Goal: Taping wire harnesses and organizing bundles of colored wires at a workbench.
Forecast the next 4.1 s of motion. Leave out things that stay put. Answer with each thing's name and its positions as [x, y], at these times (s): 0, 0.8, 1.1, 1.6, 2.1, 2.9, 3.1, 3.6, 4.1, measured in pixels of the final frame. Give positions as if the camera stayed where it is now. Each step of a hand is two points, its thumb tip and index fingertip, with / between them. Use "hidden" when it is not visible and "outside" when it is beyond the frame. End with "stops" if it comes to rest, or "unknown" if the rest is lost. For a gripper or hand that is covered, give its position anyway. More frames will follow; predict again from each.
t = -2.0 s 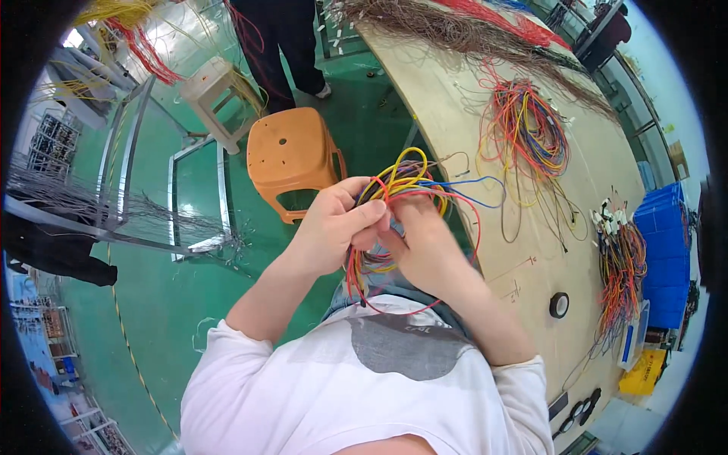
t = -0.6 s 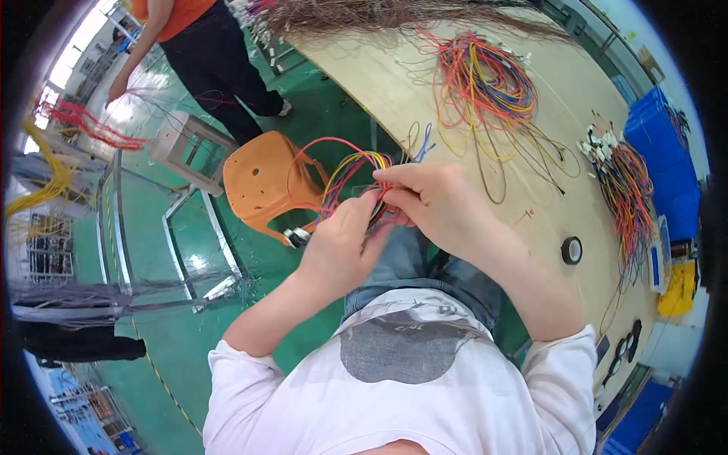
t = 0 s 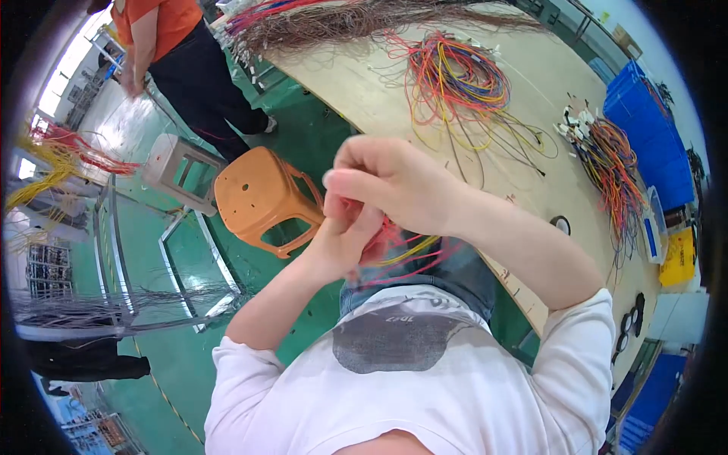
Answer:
coiled multicolored wire harness: [392, 241] [404, 251] [541, 70] [587, 137] [596, 147] hidden hidden hidden hidden
long multicolored wire harness with white connectors: hidden hidden hidden hidden [200, 43] [113, 190] [99, 449] [461, 325] [489, 311]
left hand: [374, 201]/[384, 216] [417, 275]/[407, 285] [544, 93]/[547, 57] [348, 244]/[341, 232] [217, 100]/[179, 99] [80, 142]/[93, 168] unknown
right hand: [332, 183]/[340, 200] [465, 239]/[477, 192] [559, 80]/[545, 40] [591, 151]/[595, 120] [602, 151]/[613, 122] [559, 181]/[569, 126] [516, 190]/[519, 120] [515, 325]/[494, 304] [565, 285]/[538, 257]

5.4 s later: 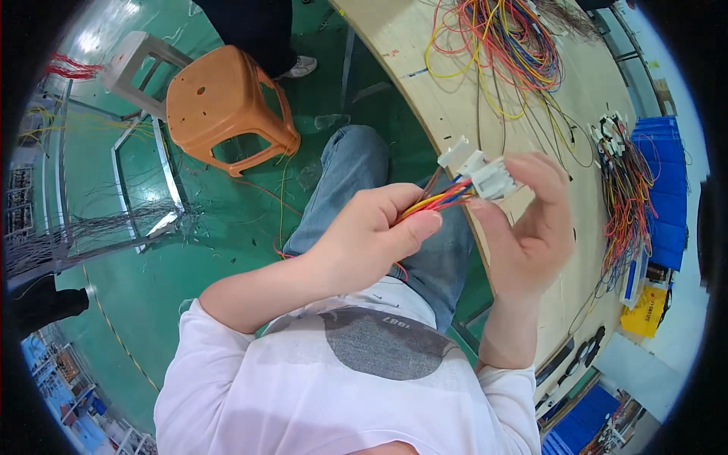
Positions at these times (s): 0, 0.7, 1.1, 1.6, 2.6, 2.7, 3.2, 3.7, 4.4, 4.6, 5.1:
long multicolored wire harness with white connectors: [427, 205] [395, 254] [405, 259] [507, 247] [513, 251] stops
black electrical tape roll: [560, 238] [560, 238] [560, 238] [560, 238] [536, 271] [543, 277] [526, 296] [525, 297] [527, 297] [526, 297] [518, 296]
left hand: [441, 216]/[437, 222] [367, 174]/[364, 182] [362, 195]/[361, 196] [506, 251]/[509, 252] [515, 263]/[515, 258] [516, 263]/[516, 257] [515, 247]/[513, 243] [513, 247]/[513, 243] [516, 245]/[515, 242] [518, 246]/[516, 241] [525, 242]/[524, 240]
right hand: [480, 203]/[511, 158] [533, 243]/[556, 212] [525, 248]/[538, 230] [551, 275]/[567, 256] [523, 302]/[537, 280] [524, 302]/[538, 279] [519, 272]/[513, 285] [518, 270]/[512, 283] [521, 272]/[516, 286] [523, 270]/[518, 285] [521, 265]/[514, 277]

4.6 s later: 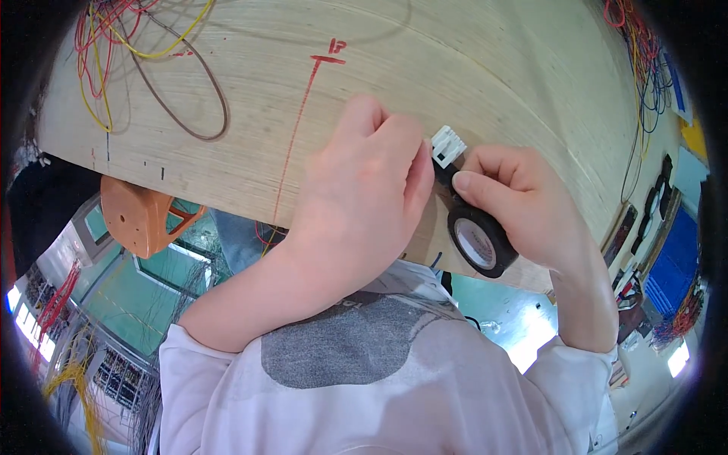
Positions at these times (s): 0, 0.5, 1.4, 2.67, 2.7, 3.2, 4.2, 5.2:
long multicolored wire harness with white connectors: [437, 159] [439, 153] [415, 209] [343, 291] [342, 291] [382, 261] [332, 243] [289, 246]
black electrical tape roll: [481, 239] [477, 234] [438, 260] [192, 224] [182, 228] [159, 345] [290, 412] [266, 221]
left hand: [420, 155]/[404, 154] [423, 146]/[413, 148] [396, 212]/[390, 216] [310, 220]/[349, 128] [325, 247]/[343, 130] [369, 387]/[316, 105] [407, 342]/[332, 364] [403, 298]/[391, 304]
right hand: [462, 183]/[472, 206] [460, 170]/[467, 186] [444, 189]/[436, 178] [429, 321]/[451, 275] [427, 318]/[448, 271] [439, 252]/[445, 222] [415, 190]/[406, 178] [429, 186]/[413, 168]

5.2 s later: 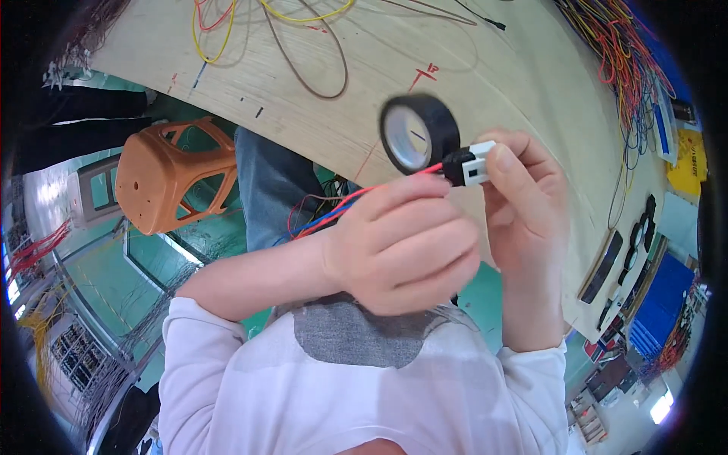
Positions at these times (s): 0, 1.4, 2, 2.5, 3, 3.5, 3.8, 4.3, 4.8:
long multicolored wire harness with white connectors: [381, 191] [435, 201] [400, 228] [396, 243] [411, 236] [422, 221] [438, 239] [440, 236] [434, 212]
black electrical tape roll: [419, 134] [455, 261] [432, 160] [430, 254] [420, 166] [446, 165] [357, 191] [383, 163] [411, 184]
left hand: [461, 254]/[458, 249] [458, 216]/[439, 199] [451, 173]/[463, 172] [418, 348]/[451, 246] [435, 177]/[443, 198] [455, 239]/[440, 150] [385, 269]/[406, 145] [408, 236]/[438, 157] [426, 236]/[419, 216]
right hand: [501, 148]/[486, 144] [496, 180]/[490, 165] [482, 175]/[484, 159] [475, 218]/[501, 198] [471, 213]/[497, 200] [488, 210]/[506, 197] [501, 228]/[515, 218] [499, 234]/[518, 224] [439, 226]/[453, 171]

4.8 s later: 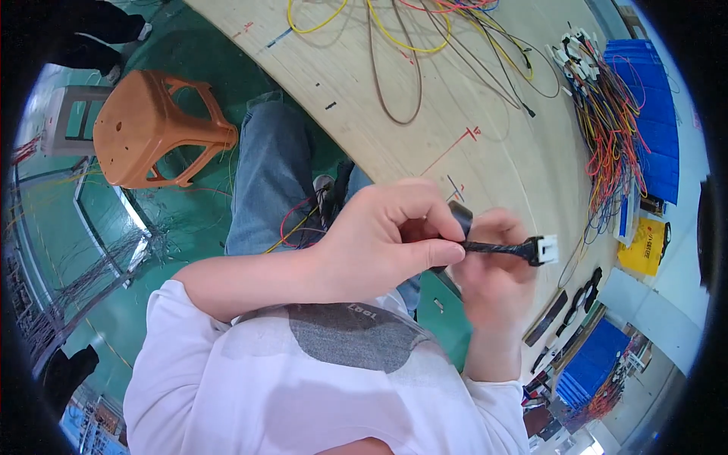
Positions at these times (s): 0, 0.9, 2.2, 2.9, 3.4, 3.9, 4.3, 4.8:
long multicolored wire harness with white connectors: [466, 246] [447, 231] [462, 242] [460, 256] [444, 247] [444, 241] [427, 236] [437, 244]
black electrical tape roll: [456, 220] [453, 182] [443, 237] [422, 315] [374, 188] [388, 174] [422, 199] [414, 287]
left hand: [457, 263]/[457, 247] [450, 229]/[439, 155] [448, 267]/[453, 237] [373, 364]/[446, 267] [412, 281]/[424, 151] [413, 228]/[420, 156] [410, 238]/[385, 160] [364, 353]/[410, 276]
right hand: [470, 258]/[482, 217] [504, 236]/[497, 239] [505, 255]/[514, 242] [490, 255]/[498, 257] [506, 250]/[503, 252] [503, 246]/[491, 248] [502, 248]/[495, 251] [512, 207]/[504, 221]

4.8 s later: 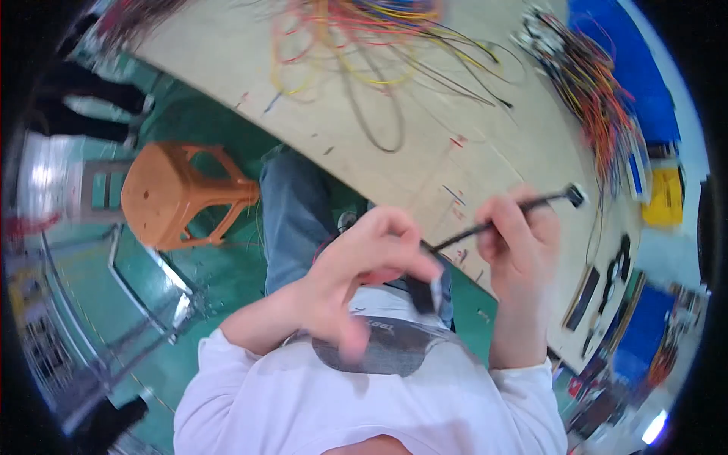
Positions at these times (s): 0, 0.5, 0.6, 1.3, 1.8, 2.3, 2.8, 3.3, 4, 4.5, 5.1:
long multicolored wire harness with white connectors: [438, 247] [323, 282] [320, 275] [284, 298] [334, 305] [307, 307] [277, 298] [301, 318] [313, 333] [319, 308] [316, 310]
black electrical tape roll: [423, 287] [469, 268] [480, 263] [530, 240] [303, 36] [301, 42] [298, 50] [332, 292] [379, 312] [391, 278] [359, 272]
left hand: [388, 351]/[419, 279] [405, 229]/[412, 204] [407, 235]/[416, 210] [287, 219]/[295, 198] [240, 195]/[245, 192] [265, 218]/[269, 217] [231, 204]/[239, 199] [324, 327]/[310, 318] [235, 312]/[280, 293] [263, 310]/[302, 260] [262, 312]/[291, 258]
right hand: [501, 199]/[498, 214] [458, 217]/[460, 180] [457, 206]/[457, 192] [554, 204]/[548, 202] [314, 51]/[305, 35] [280, 36]/[286, 35] [307, 71]/[306, 51] [317, 310]/[342, 298] [382, 329]/[378, 319] [394, 297]/[394, 285] [374, 302]/[366, 270]

